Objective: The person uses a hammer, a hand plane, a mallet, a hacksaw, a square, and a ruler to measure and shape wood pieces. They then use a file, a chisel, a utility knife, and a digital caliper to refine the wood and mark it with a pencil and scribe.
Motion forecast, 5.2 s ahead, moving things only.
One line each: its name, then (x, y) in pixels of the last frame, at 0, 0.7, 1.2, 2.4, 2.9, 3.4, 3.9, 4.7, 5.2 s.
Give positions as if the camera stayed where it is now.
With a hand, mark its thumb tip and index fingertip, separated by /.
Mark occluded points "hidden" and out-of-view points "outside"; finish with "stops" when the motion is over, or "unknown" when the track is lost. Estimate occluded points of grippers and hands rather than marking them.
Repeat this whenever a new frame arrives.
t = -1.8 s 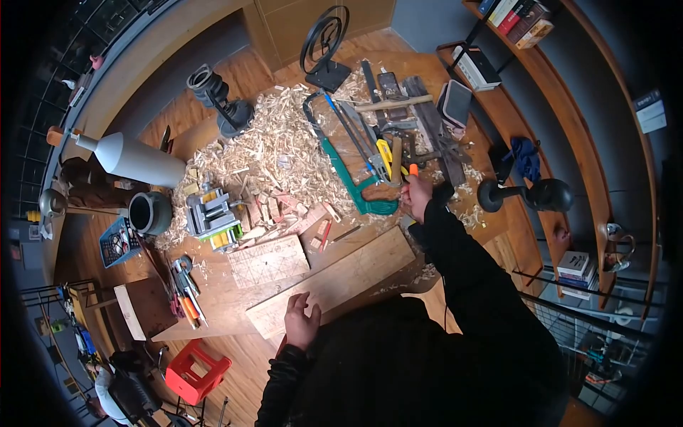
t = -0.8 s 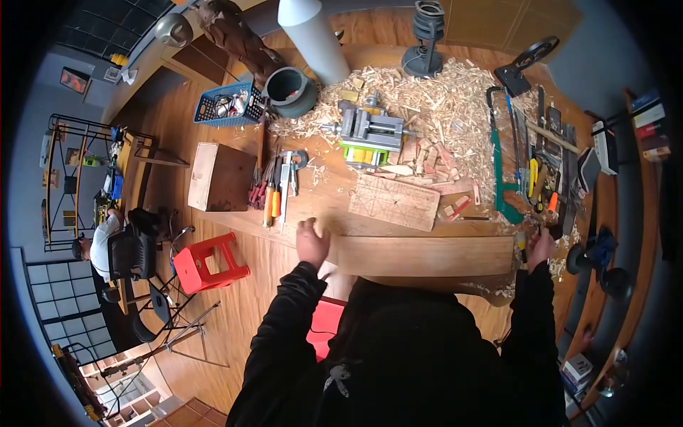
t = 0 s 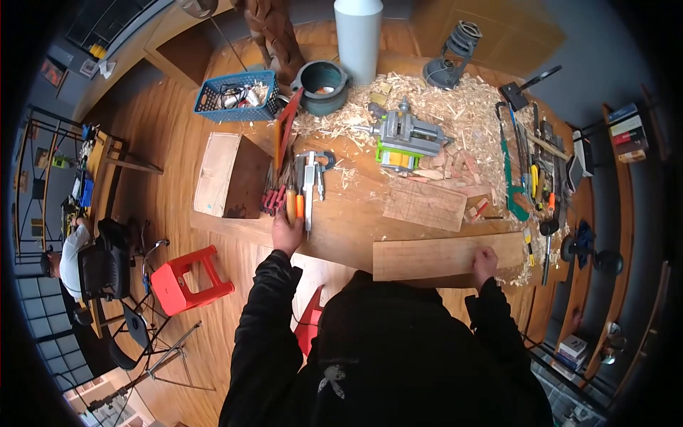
long wooden plank: (450, 256) (455, 256) (470, 253) (457, 253) (451, 257) (432, 251) stops
wooden-handled chisel: (291, 193) (368, 244) (456, 266) (453, 281) (459, 276) (456, 266) (456, 260) (466, 258) (464, 262)
left hand: (300, 219)/(288, 211) (348, 256)/(339, 248) (451, 291)/(457, 283) (449, 290)/(456, 266) (459, 273)/(456, 268) (438, 265)/(427, 236) (407, 261)/(363, 246) (410, 263)/(373, 253) (414, 268)/(377, 255)
right hand: (476, 250)/(476, 251) (461, 262)/(461, 261) (439, 286)/(445, 266) (476, 304)/(472, 286) (483, 292)/(477, 277) (481, 280)/(473, 267) (483, 271)/(472, 258) (489, 268)/(477, 258) (491, 273)/(480, 263)

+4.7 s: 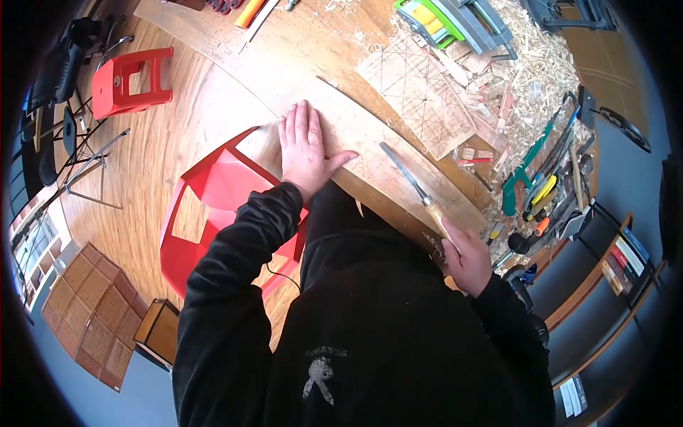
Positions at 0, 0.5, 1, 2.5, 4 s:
long wooden plank: (388, 162) (392, 165) (394, 166) (404, 172) (406, 172)
wooden-handled chisel: (428, 203) (421, 205) (416, 198) (466, 250) (410, 194)
right hand: (445, 240)/(442, 216) (443, 246)/(439, 223) (443, 241)/(439, 219) (475, 278)/(479, 260) (430, 232)/(428, 207)

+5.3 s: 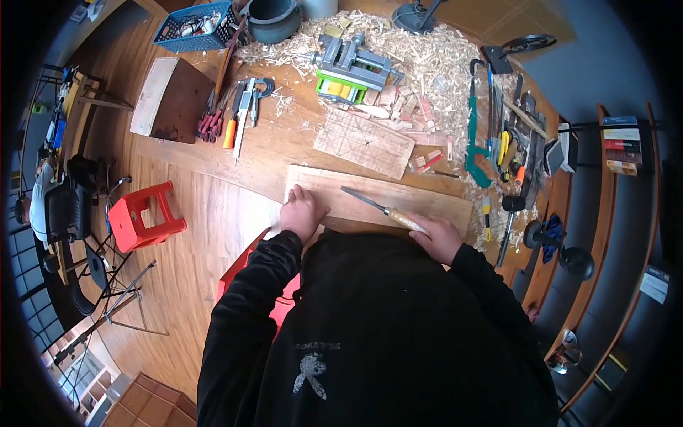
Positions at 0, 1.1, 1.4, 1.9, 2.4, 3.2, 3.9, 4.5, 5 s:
wooden-handled chisel: (388, 211) (372, 208) (389, 215) (354, 199) (371, 208) (426, 220) (377, 214) (410, 217) (410, 220)
left hand: (326, 210)/(302, 190) (307, 202)/(301, 206) (306, 202)/(301, 206) (302, 207)/(300, 209) (306, 208)/(300, 208) (315, 209)/(304, 208) stops
right hand: (414, 235)/(410, 214) (399, 230)/(395, 212) (416, 235)/(412, 217) (384, 220)/(379, 201) (396, 229)/(395, 211) (448, 233)/(448, 226) (402, 226)/(404, 218) (432, 229)/(434, 229) (433, 229)/(433, 230)

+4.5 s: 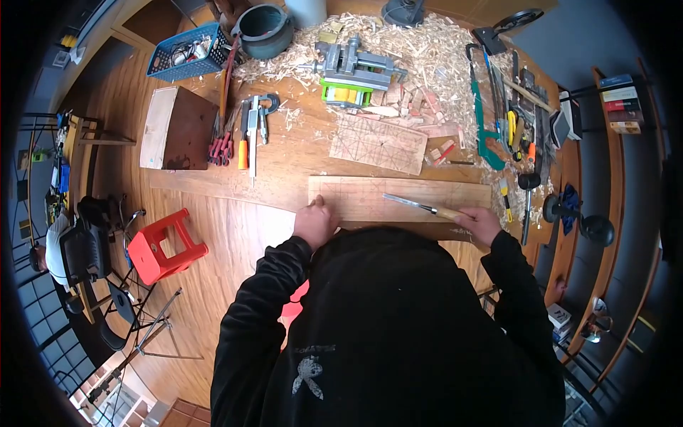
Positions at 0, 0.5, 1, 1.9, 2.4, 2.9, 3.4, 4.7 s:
wooden-handled chisel: (434, 210) (434, 213) (442, 206) (446, 212) (417, 215) (439, 216) (401, 214) (412, 209)
left hand: (338, 220)/(324, 216) (339, 220)/(325, 215) (337, 218)/(325, 215) (334, 220)/(325, 219) (335, 220)/(325, 205) stops
right hand: (458, 219)/(459, 219) (458, 219)/(458, 220) (468, 212)/(469, 211) (469, 217)/(470, 218) (443, 218)/(445, 219) (463, 218)/(463, 219) (428, 216)/(431, 215) (441, 212)/(444, 210)

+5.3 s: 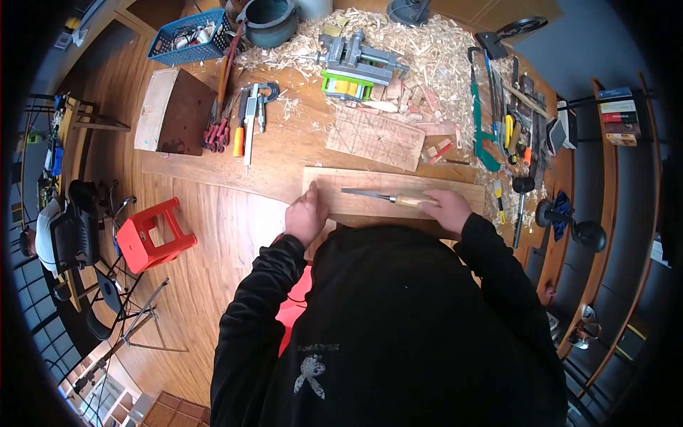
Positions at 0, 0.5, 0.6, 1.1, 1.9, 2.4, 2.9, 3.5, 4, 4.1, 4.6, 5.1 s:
wooden-handled chisel: (393, 199) (382, 195) (392, 195) (382, 193) (447, 206) (423, 201) (400, 202) (430, 211) (424, 216) (415, 216) (395, 207) (408, 206)
left hand: (324, 209)/(312, 184) (316, 207)/(299, 179) (317, 206)/(300, 177) (317, 204)/(301, 178) (320, 205)/(306, 184) (319, 206)/(304, 179) stops
right hand: (423, 206)/(426, 198) (417, 211)/(421, 196) (426, 212)/(430, 199) (420, 209)/(422, 198) (473, 225)/(477, 217) (450, 223)/(452, 213) (430, 221)/(431, 210) (456, 232)/(456, 221) (450, 234)/(449, 223) (444, 232)/(442, 219) (428, 221)/(423, 213) (438, 220)/(434, 209)

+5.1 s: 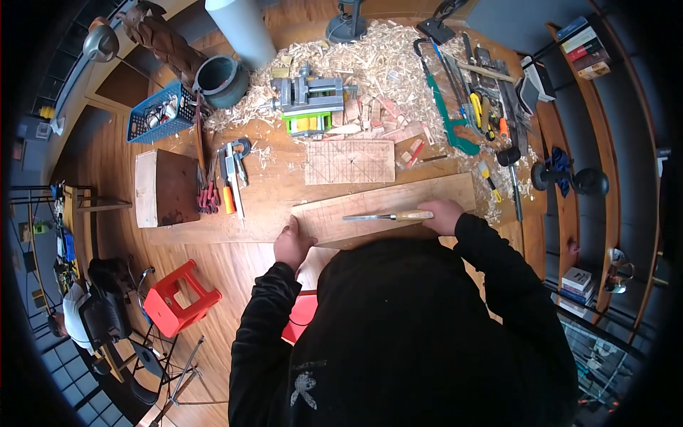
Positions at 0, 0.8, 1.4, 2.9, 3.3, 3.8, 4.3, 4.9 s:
wooden-handled chisel: (394, 217) (396, 214) (392, 218) (429, 214) (413, 217) stops
right hand: (427, 222)/(420, 212) (429, 220)/(422, 211) (424, 225)/(417, 213) (458, 224)/(452, 212) (443, 228)/(439, 215) stops

